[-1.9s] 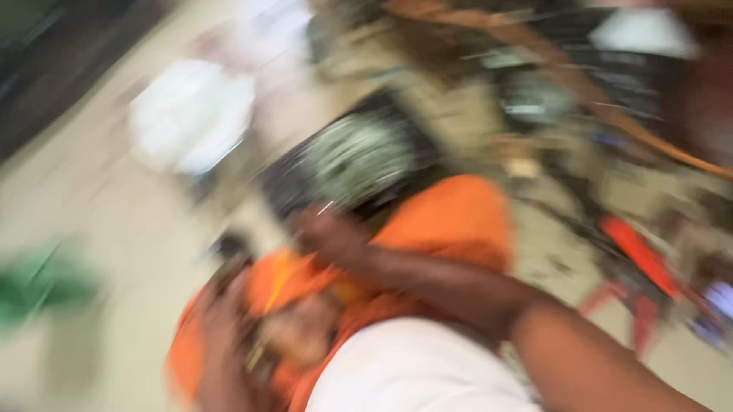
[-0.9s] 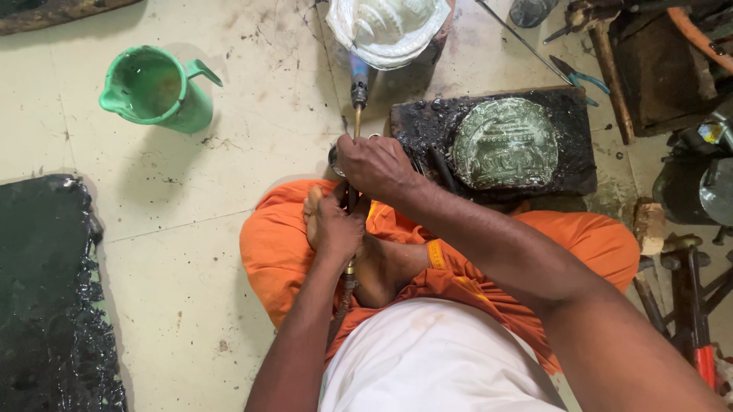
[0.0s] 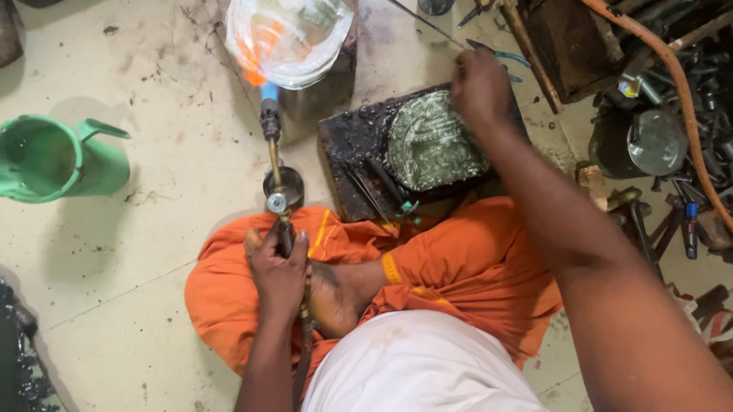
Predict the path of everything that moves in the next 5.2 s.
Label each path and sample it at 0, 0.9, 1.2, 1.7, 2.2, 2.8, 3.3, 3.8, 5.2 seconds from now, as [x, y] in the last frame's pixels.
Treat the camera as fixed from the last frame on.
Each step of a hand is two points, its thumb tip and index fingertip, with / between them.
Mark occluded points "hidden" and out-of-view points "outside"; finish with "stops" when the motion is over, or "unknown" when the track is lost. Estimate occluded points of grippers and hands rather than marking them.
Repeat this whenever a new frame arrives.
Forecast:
brass gas torch with hose: [277, 204] [282, 204] [283, 197] [279, 183] [279, 184] [279, 189] [283, 190] [281, 191] [287, 197]
thin metal rod with looped end: [441, 32] [432, 32] [430, 7] [390, 82] [358, 107] [411, 31] [438, 31] [430, 74] [426, 45]
left hand: [304, 234]/[301, 238] [308, 230]/[304, 225] [308, 224]/[303, 217] [308, 215]/[305, 223] [306, 214]/[305, 221] [308, 222]/[307, 221] [311, 223]/[307, 217] [309, 223]/[305, 216] [312, 229]/[311, 228]
right hand: [454, 67]/[455, 64] [444, 34]/[449, 33] [448, 28]/[457, 24] [407, 92]/[404, 82] [387, 120]/[383, 110] [420, 46]/[420, 42] [446, 47]/[450, 38] [444, 93]/[443, 82] [443, 60]/[437, 51]

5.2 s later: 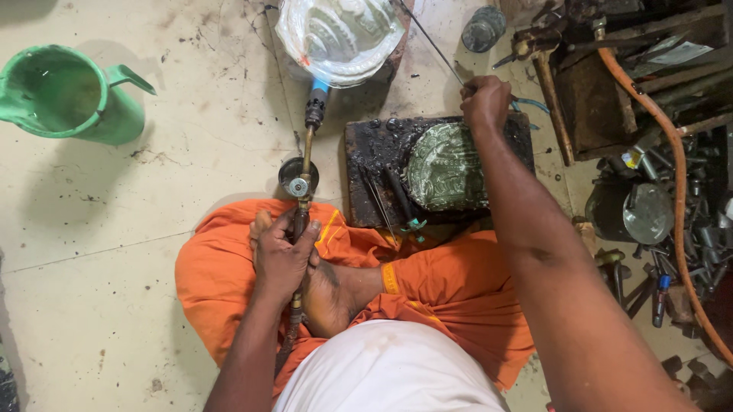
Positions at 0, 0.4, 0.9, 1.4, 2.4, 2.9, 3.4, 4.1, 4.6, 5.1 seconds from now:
brass gas torch with hose: [300, 188] [300, 188] [299, 188] [301, 187] [300, 192] [304, 184] [279, 185] [292, 180] [298, 180] [299, 180]
thin metal rod with looped end: [457, 76] [460, 76] [461, 58] [462, 56] [464, 52] [483, 123] [381, 138] [362, 127] stops
left hand: [318, 224]/[316, 222] [318, 225]/[316, 222] [318, 224]/[315, 224] [319, 225]/[317, 227] [318, 228]/[317, 226] [320, 221]/[315, 227] [306, 220]/[302, 207] [313, 215]/[311, 210] stops
right hand: [470, 93]/[466, 84] [469, 86]/[467, 83] [480, 69]/[478, 74] [488, 38]/[477, 64] [463, 64]/[459, 73] [485, 142]/[480, 127] [393, 153]/[388, 142] [372, 137]/[365, 128] stops

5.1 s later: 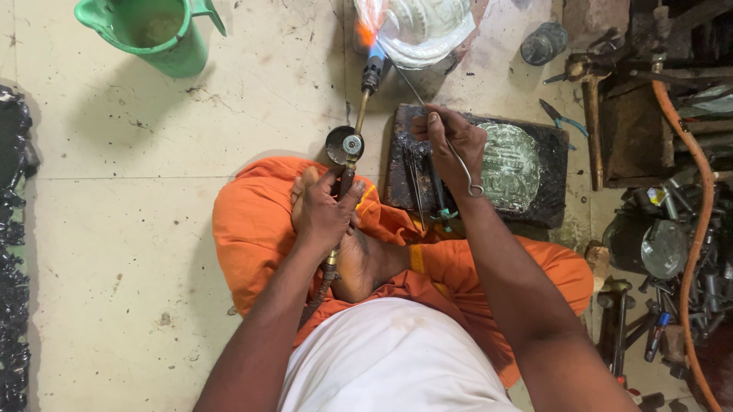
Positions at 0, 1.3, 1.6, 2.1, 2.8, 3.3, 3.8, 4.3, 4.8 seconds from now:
right hand: [432, 113]/[425, 105] [434, 103]/[425, 96] [441, 119]/[434, 109] [431, 123]/[425, 114] [427, 118]/[419, 109] [428, 121]/[422, 111] [429, 121]/[424, 111] [428, 119]/[422, 109] [427, 128]/[425, 116]

